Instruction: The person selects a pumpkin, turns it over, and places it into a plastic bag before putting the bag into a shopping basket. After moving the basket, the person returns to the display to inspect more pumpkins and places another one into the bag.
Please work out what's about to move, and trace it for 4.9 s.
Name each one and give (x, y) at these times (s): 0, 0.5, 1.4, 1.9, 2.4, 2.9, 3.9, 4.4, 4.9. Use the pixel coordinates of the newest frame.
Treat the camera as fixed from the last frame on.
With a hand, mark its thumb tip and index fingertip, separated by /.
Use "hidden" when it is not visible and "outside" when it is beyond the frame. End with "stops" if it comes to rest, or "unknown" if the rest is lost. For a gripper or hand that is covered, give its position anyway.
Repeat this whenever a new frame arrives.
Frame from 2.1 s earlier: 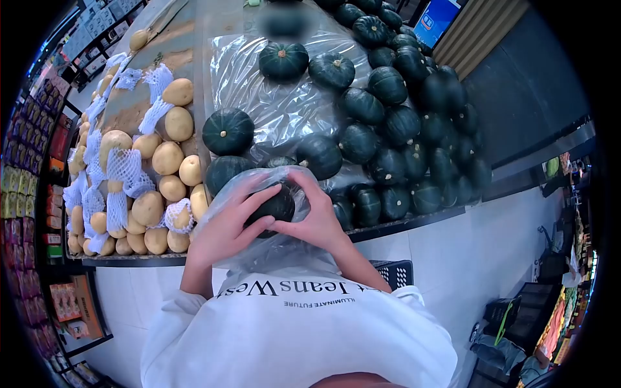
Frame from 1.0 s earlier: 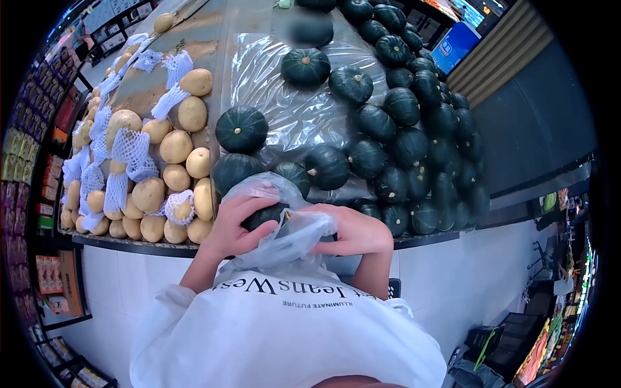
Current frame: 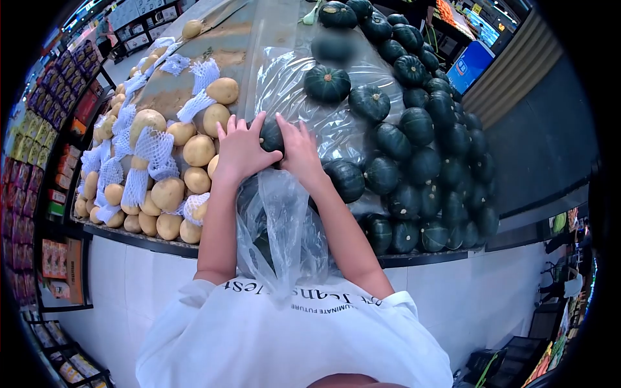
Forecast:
dark green pumpkin: (269, 135) (289, 108) (285, 113) (282, 103) (293, 101) (285, 113) (325, 108) (326, 107) (284, 110)
left hand: (276, 152)/(263, 112) (297, 118)/(285, 83) (254, 90)/(285, 100) (248, 87)/(286, 93) (261, 91)/(297, 99) (249, 89)/(283, 89) (237, 89)/(276, 81) (249, 89)/(285, 90) (253, 92)/(285, 100)
right hand: (281, 162)/(280, 115) (284, 143)/(314, 91) (273, 139)/(313, 96) (280, 134)/(322, 99) (290, 127)/(333, 96) (275, 139)/(313, 96) (342, 113)/(342, 102) (355, 111)/(326, 100) (320, 115)/(333, 97)

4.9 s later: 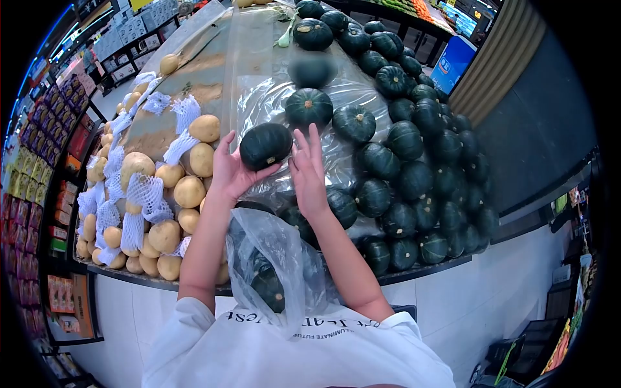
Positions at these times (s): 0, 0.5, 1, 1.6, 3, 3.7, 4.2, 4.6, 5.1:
dark green pumpkin: (266, 145) (233, 146) (250, 136) (283, 153) (308, 161) (278, 149) (271, 157) (259, 151) (191, 176)
left hand: (233, 131)/(266, 135) (217, 134)/(251, 122) (212, 134)/(252, 124) (214, 130)/(256, 117) (222, 138)/(251, 123) (228, 135)/(258, 123) (240, 134)/(278, 156) (229, 129)/(269, 143) (147, 161)/(203, 137)
right hand: (302, 150)/(314, 126) (305, 148)/(307, 128) (313, 145)/(309, 130) (313, 144)/(295, 137) (325, 146)/(287, 137) (339, 139)/(300, 131) (347, 162)/(309, 120) (328, 171)/(287, 136) (286, 261)/(263, 256)

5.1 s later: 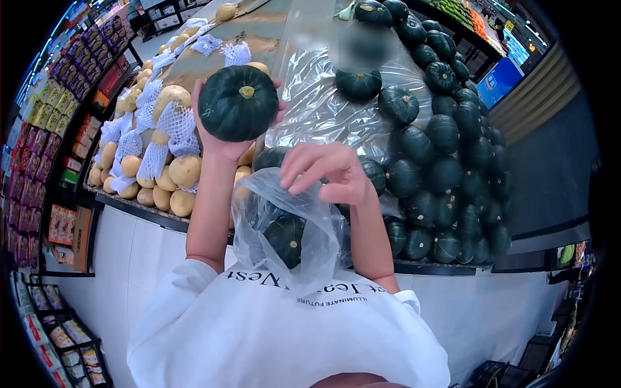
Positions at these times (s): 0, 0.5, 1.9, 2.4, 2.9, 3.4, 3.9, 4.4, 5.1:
clear plastic bag: (287, 233) (287, 231) (307, 238) (307, 238) (307, 238) (315, 226) (307, 218) (310, 212) (310, 212)
dark green pumpkin: (238, 103) (193, 147) (274, 175) (317, 156) (295, 201) (310, 210) (309, 191) (315, 202) (315, 202)
left hand: (196, 80)/(261, 68) (158, 116)/(220, 107) (249, 141)/(282, 141) (254, 148)/(287, 136) (294, 238)/(294, 166) (308, 237)/(324, 181) (298, 190)/(294, 136) (343, 82)/(320, 52) (320, 56)/(330, 67)
right hand: (321, 198)/(297, 191) (300, 230)/(291, 201) (269, 210)/(285, 144) (362, 141)/(323, 129) (295, 227)/(295, 170) (315, 226)/(317, 190) (305, 209)/(310, 164) (401, 105)/(423, 88) (339, 94)/(371, 57)

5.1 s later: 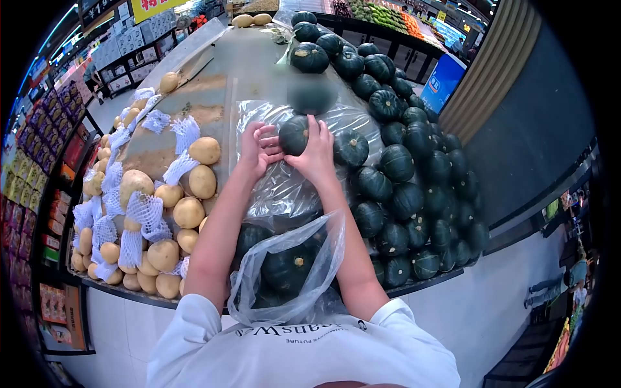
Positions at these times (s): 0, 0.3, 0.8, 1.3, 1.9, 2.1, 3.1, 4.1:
dark green pumpkin: (297, 135) (295, 136) (301, 142) (313, 137) (298, 126) (288, 125) (267, 136) (294, 129)
left hand: (264, 122)/(275, 129) (258, 121)/(274, 127) (274, 124)/(280, 121) (273, 119)/(297, 121) (260, 116)/(293, 116) (256, 118)/(290, 115) (254, 126)/(281, 120) (250, 120)/(281, 115)
right hand: (289, 156)/(312, 112) (284, 153)/(314, 115) (293, 143)/(324, 118) (347, 131)/(316, 119) (360, 130)/(325, 110) (360, 130)/(326, 108) (355, 128)/(319, 108) (351, 128)/(323, 111)

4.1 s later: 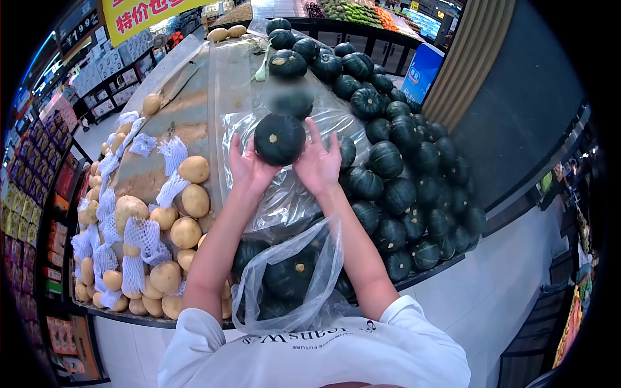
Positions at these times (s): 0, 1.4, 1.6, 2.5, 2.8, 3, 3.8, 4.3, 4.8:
dark green pumpkin: (279, 139) (330, 197) (323, 195) (291, 146) (297, 156) (303, 154) (292, 317) (269, 310) (264, 309)
left hand: (235, 134)/(265, 126) (328, 207)/(333, 164) (322, 200)/(321, 158) (261, 137)/(271, 129) (271, 139)/(286, 133) (281, 131)/(287, 125) (296, 353)/(269, 297) (254, 331)/(240, 271) (242, 317)/(233, 275)
right hand: (335, 131)/(305, 117) (329, 136)/(303, 128) (327, 135)/(301, 129) (325, 133)/(300, 126) (328, 134)/(309, 122) (336, 135)/(318, 117) (305, 323)/(271, 277) (267, 312)/(245, 273) (295, 284)/(290, 273)

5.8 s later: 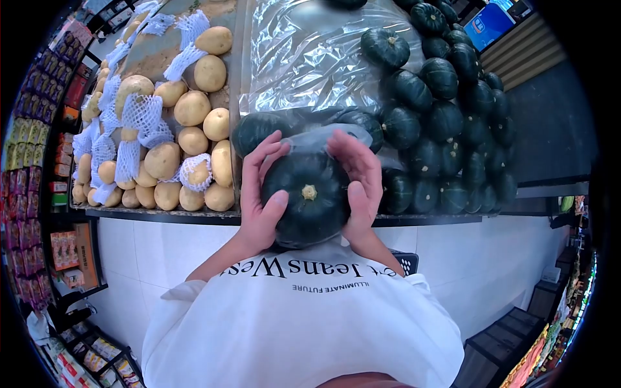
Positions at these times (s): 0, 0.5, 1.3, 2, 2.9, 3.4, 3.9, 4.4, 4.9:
clear plastic bag: (315, 179) (315, 188) (310, 186) (322, 170) (301, 177) (309, 198) (322, 264) (296, 267) (276, 258)
dark green pumpkin: (316, 160) (316, 160) (334, 172) (360, 189) hidden hidden hidden hidden hidden
dark green pumpkin: (306, 198) (303, 190) (305, 198) (292, 191) (303, 170) (308, 208) hidden hidden hidden
left hand: (285, 193)/(277, 142) (289, 167)/(296, 148) (274, 127)/(273, 142) (231, 68)/(222, 83) (209, 150)/(210, 128) (298, 176)/(309, 159) (311, 281)/(303, 279) (292, 261)/(287, 269) (267, 248)/(263, 256)
right hand: (358, 182)/(349, 138) (329, 199)/(349, 168) (334, 200)/(360, 198) (521, 148)/(546, 166) (386, 193)/(416, 137) (347, 194)/(354, 178) (362, 301)/(366, 287) (303, 282)/(305, 275) (278, 273)/(278, 268)

